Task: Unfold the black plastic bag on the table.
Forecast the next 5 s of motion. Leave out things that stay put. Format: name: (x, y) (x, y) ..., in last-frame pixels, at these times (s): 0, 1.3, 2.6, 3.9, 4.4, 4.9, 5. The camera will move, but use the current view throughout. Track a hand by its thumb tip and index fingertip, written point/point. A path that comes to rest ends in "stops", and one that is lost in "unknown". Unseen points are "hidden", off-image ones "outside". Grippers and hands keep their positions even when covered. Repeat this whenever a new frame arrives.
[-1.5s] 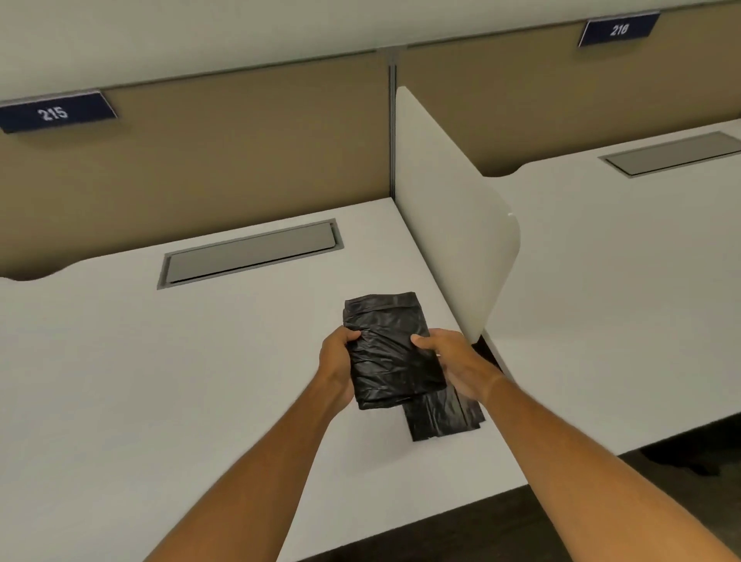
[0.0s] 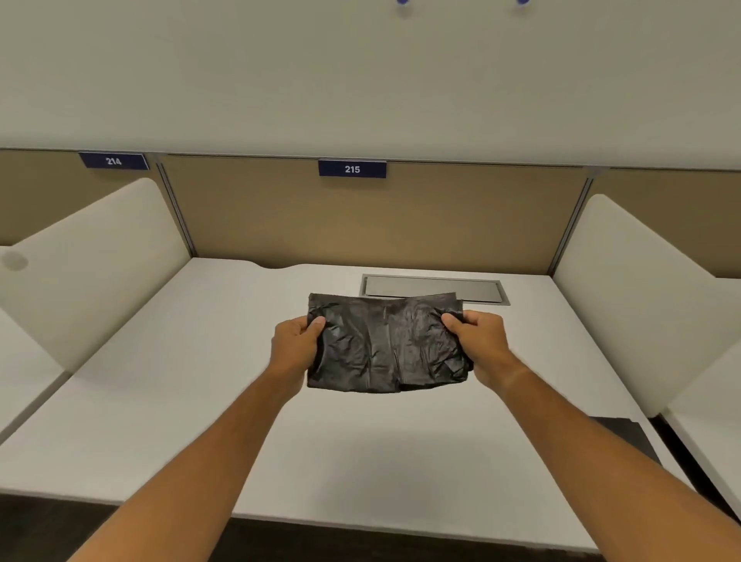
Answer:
black plastic bag: (387, 344) (411, 364) (378, 323) (385, 309) (370, 303) (344, 307) (339, 311)
left hand: (321, 320)/(331, 330) (372, 314)/(373, 323) (389, 230)/(371, 244) (352, 234)/(366, 235) (263, 216)/(273, 207) (219, 229)/(222, 212) (213, 237)/(216, 218)
right hand: (444, 320)/(441, 323) (455, 320)/(453, 326) (376, 242)/(376, 258) (413, 251)/(410, 243) (466, 262)/(461, 266) (452, 255)/(442, 256) (447, 251)/(448, 259)

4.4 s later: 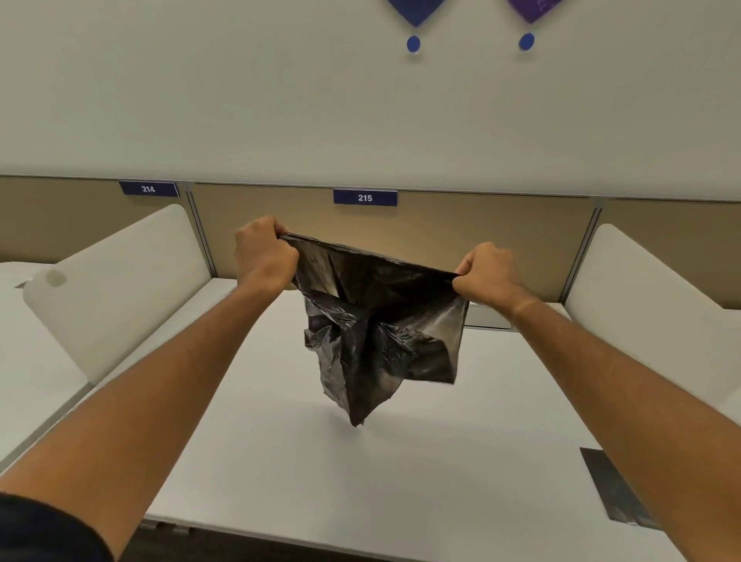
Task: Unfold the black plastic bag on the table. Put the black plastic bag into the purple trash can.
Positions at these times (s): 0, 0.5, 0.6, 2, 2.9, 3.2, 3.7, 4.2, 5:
black plastic bag: (373, 324) (348, 327) (344, 331) outside outside outside outside outside outside
left hand: (277, 242)/(287, 235) (238, 254)/(241, 238) (232, 261)/(236, 243) outside outside outside outside outside outside
right hand: (465, 288)/(460, 292) (450, 281)/(441, 282) (445, 277)/(447, 285) (230, 534)/(217, 526) outside outside outside outside outside

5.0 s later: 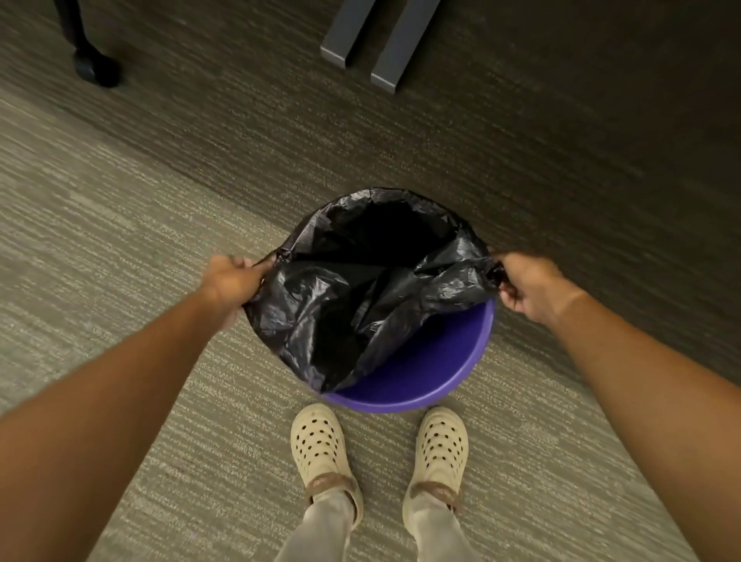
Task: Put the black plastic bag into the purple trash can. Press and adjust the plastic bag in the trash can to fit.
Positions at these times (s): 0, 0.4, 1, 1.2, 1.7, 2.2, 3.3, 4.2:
black plastic bag: (368, 282) (368, 290) (384, 289) (381, 296) (387, 297) (386, 299) (383, 294) (382, 287)
left hand: (272, 257)/(251, 267) (265, 281)/(258, 302) (265, 337)/(256, 332) (274, 363)/(274, 352) (290, 382)/(292, 372) (311, 416)/(315, 404) (326, 399)/(319, 386) (384, 321)/(387, 293)
right hand: (487, 255)/(490, 264) (496, 254)/(499, 278) (514, 327)/(515, 328) (487, 344)/(488, 343) (497, 357)/(493, 353) (484, 374)/(478, 361) (454, 382)/(452, 377) (394, 309)/(385, 298)

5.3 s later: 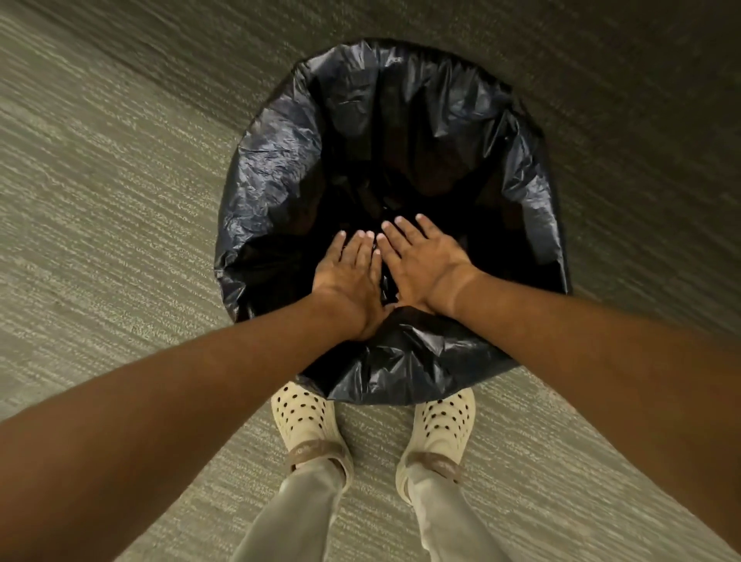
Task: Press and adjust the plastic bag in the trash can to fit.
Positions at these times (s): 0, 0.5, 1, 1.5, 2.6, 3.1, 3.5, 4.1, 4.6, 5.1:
black plastic bag: (391, 220) (390, 238) (395, 227) (391, 228) (390, 220) (390, 227) (395, 230) (395, 231) (391, 231) (389, 229)
left hand: (395, 298)/(376, 244) (385, 315)/(379, 281) (376, 289)/(369, 239) (356, 291)/(340, 258) (376, 251)/(357, 190) (377, 300)/(359, 250) (297, 208)/(302, 114) (255, 134)/(254, 161) (214, 194)/(228, 205) (211, 207)/(254, 227)
right hand: (378, 298)/(379, 229) (373, 219)/(364, 203) (378, 288)/(375, 250) (383, 296)/(394, 267) (393, 225)/(390, 183) (393, 298)/(403, 252) (488, 180)/(507, 95) (509, 110)/(510, 160) (562, 173)/(531, 189) (575, 182)/(532, 240)

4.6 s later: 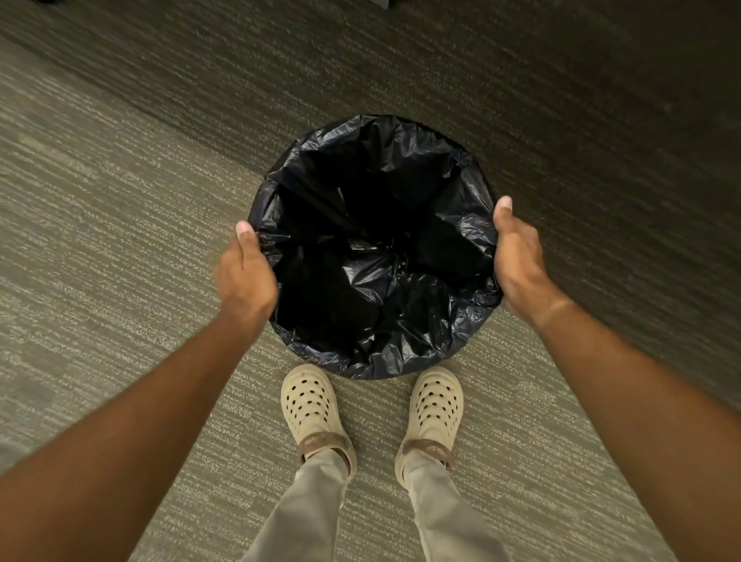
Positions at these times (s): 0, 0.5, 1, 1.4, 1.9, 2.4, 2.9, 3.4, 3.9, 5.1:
black plastic bag: (376, 246) (374, 244) (375, 245) (376, 241) (376, 237) (376, 238) (377, 238) (375, 242) (377, 241) (387, 180)
purple trash can: (376, 246) (376, 246) (376, 246) (376, 246) (376, 246) (376, 246) (376, 246) (376, 246) (377, 241) (387, 183)
left hand: (238, 223)/(246, 230) (236, 232)/(268, 246) (245, 305)/(265, 317) (253, 304)/(280, 308) (282, 352)/(308, 380) (289, 338)/(304, 330) (241, 289)/(258, 292) (232, 196)/(237, 202) (248, 180)/(259, 202) (265, 206)/(264, 180)
right hand: (502, 196)/(487, 208) (512, 203)/(484, 248) (507, 281)/(477, 290) (505, 287)/(475, 297) (470, 342)/(451, 357) (489, 323)/(458, 320) (515, 281)/(475, 283) (525, 171)/(501, 193) (497, 149)/(477, 191) (483, 225)/(501, 194)

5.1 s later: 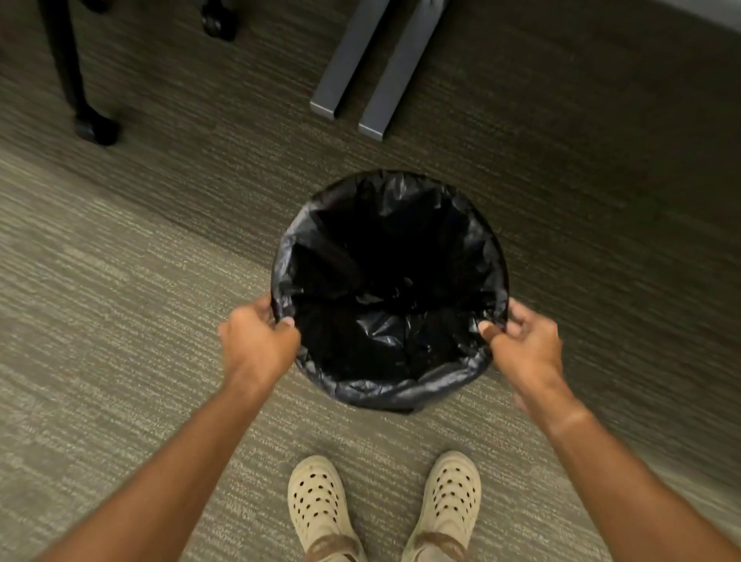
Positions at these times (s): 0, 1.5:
black plastic bag: (390, 290) (415, 147)
purple trash can: (390, 292) (415, 149)
left hand: (287, 319)/(286, 296) (319, 166)/(324, 162)
right hand: (476, 327)/(488, 298) (498, 161)/(512, 147)

